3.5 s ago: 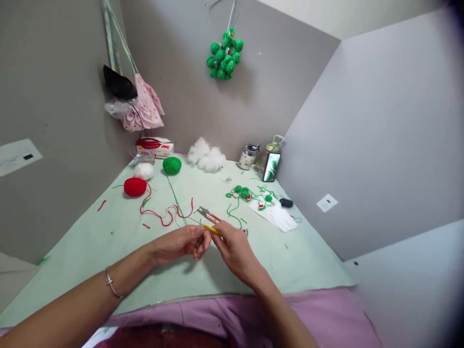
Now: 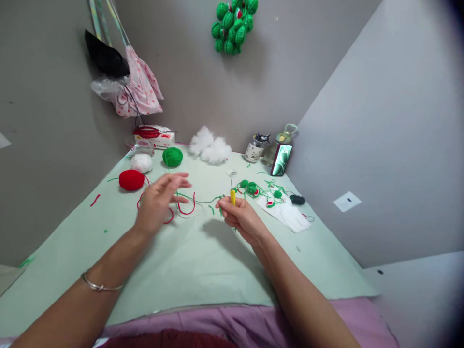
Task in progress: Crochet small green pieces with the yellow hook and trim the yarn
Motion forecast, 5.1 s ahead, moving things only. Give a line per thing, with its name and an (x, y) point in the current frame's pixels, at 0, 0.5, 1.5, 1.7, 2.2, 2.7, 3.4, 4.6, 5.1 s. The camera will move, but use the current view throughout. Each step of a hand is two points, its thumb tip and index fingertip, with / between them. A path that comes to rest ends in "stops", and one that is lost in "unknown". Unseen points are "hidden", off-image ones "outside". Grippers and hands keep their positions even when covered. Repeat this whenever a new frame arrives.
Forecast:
yellow crochet hook: (233, 198) (228, 204) (237, 201) (237, 203) (239, 205) (226, 210) (215, 225) (231, 220) (235, 209)
green working yarn with crochet stitches: (205, 201) (208, 207) (208, 208) (207, 208) (204, 205) (195, 198) (193, 197) (210, 214) (217, 225)
left hand: (182, 177)/(189, 182) (202, 195)/(210, 214) (212, 211)/(209, 194) (209, 209)/(204, 191) (206, 205)/(203, 189) (203, 201)/(202, 189) (199, 199)/(198, 187) (221, 228)/(219, 206) (220, 228)/(223, 212)
right hand: (218, 200)/(217, 208) (211, 209)/(211, 217) (229, 198)/(221, 201) (219, 206)/(216, 205) (218, 208)/(216, 205) (224, 209)/(225, 231) (215, 215)/(205, 227) (215, 219)/(216, 224) (220, 215)/(219, 230)

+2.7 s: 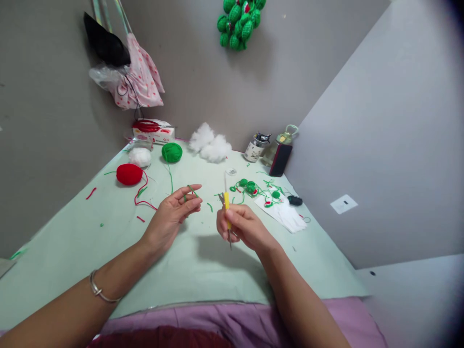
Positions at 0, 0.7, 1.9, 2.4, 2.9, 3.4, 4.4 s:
yellow crochet hook: (227, 209) (215, 223) (231, 218) (236, 208) (250, 233) (259, 230) (272, 261)
green working yarn with crochet stitches: (196, 195) (194, 194) (210, 212) (217, 223) (212, 209) (226, 240) (221, 232)
left hand: (204, 199)/(202, 187) (200, 196)/(199, 184) (221, 226)/(219, 204) (220, 226)/(223, 210) (218, 209)/(220, 193) (228, 244)/(231, 216) (224, 233)/(227, 216)
right hand: (225, 208)/(225, 229) (215, 213)/(204, 225) (215, 217)/(216, 222) (220, 213)/(219, 228) (224, 224)/(213, 218) (236, 233)/(229, 247) (244, 245)/(237, 240)

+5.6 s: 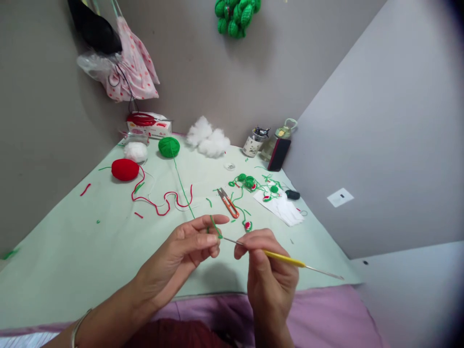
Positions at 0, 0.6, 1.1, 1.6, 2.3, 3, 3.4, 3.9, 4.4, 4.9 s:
yellow crochet hook: (283, 258) (274, 261) (275, 254) (281, 268) (278, 254) (267, 254) (267, 256) (282, 252) (275, 255) (274, 256)
left hand: (222, 235)/(228, 219) (222, 237)/(228, 214) (220, 237)/(227, 221) (225, 244)/(230, 222) (221, 242)/(229, 228) (226, 237)/(231, 224) (229, 236)/(231, 218) (221, 234)/(221, 227) (222, 235)/(220, 231) (224, 236)/(226, 229)
right hand: (253, 247)/(244, 248) (246, 246)/(238, 245) (250, 246)/(243, 247) (253, 253)/(246, 253) (256, 246)/(248, 248) (240, 243)/(233, 242) (239, 242)/(233, 238) (254, 239)/(246, 236) (247, 242)/(239, 240) (246, 244)/(238, 241)

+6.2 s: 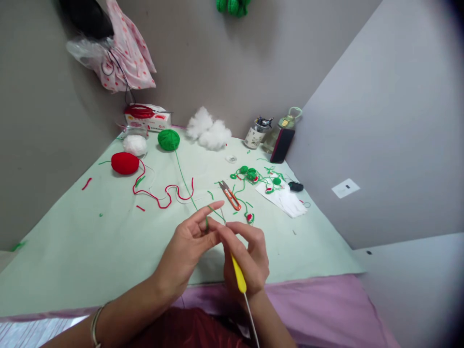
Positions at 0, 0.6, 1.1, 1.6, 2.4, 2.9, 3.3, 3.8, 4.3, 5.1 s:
yellow crochet hook: (239, 274) (281, 238) (262, 245) (243, 269) (284, 237) (275, 231) (275, 228) (272, 235) (271, 238) (270, 221)
green working yarn with crochet stitches: (223, 221) (218, 219) (225, 225) (225, 220) (224, 221) (232, 228) (231, 225) (234, 230) (232, 227) (234, 231)
left hand: (227, 225)/(223, 202) (225, 224)/(227, 207) (229, 226)/(229, 208) (230, 224)/(227, 202) (230, 223)/(230, 206) (235, 227)/(235, 207) (221, 226)/(228, 210) (235, 227)/(236, 205) (234, 228)/(232, 205) (233, 230)/(236, 213)
right hand: (227, 239)/(221, 227) (247, 228)/(237, 228) (233, 232)/(224, 226) (236, 233)/(228, 226) (251, 228)/(241, 225) (253, 223)/(244, 224) (253, 220)/(245, 219) (247, 224)/(239, 223) (243, 228)/(235, 227) (260, 218)/(247, 223)

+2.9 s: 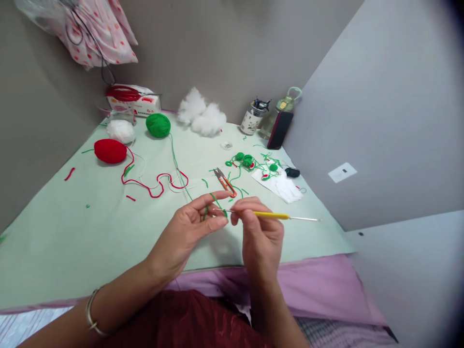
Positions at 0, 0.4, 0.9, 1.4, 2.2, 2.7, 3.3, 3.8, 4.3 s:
yellow crochet hook: (270, 216) (270, 212) (267, 220) (265, 223) (265, 206) (275, 216) (240, 271) (271, 228) (252, 254)
left hand: (228, 212)/(229, 192) (214, 213)/(222, 197) (229, 213)/(230, 191) (227, 215)/(225, 191) (226, 216)/(230, 199) (223, 215)/(226, 196) (226, 215)/(228, 196) (226, 219)/(229, 198) (225, 212)/(228, 198)
right hand: (247, 208)/(237, 210) (247, 205)/(239, 205) (241, 209)/(233, 209) (236, 214)/(228, 213) (254, 203)/(241, 209) (250, 213)/(237, 214) (223, 233)/(216, 225) (243, 217)/(233, 217) (230, 226)/(221, 217)

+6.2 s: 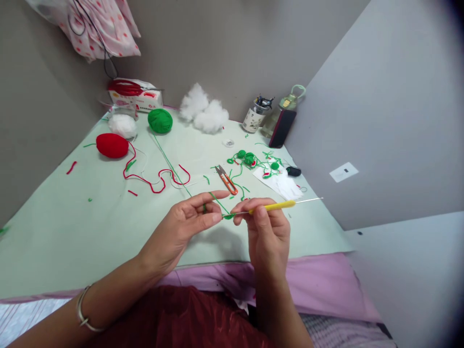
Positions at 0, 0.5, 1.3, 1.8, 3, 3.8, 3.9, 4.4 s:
yellow crochet hook: (274, 207) (279, 210) (235, 263) (271, 228) (258, 232) (277, 212) (279, 219) (254, 267)
left hand: (225, 211)/(230, 192) (222, 210)/(228, 194) (221, 210)/(224, 190) (224, 210)/(230, 197) (225, 213)/(221, 184) (220, 210)/(224, 192) (219, 211)/(224, 192) (220, 212)/(221, 187)
right hand: (258, 205)/(244, 210) (258, 208)/(244, 211) (227, 228)/(216, 219) (238, 216)/(228, 214) (236, 215)/(227, 210) (255, 210)/(241, 211) (253, 213)/(239, 212) (227, 231)/(216, 222)

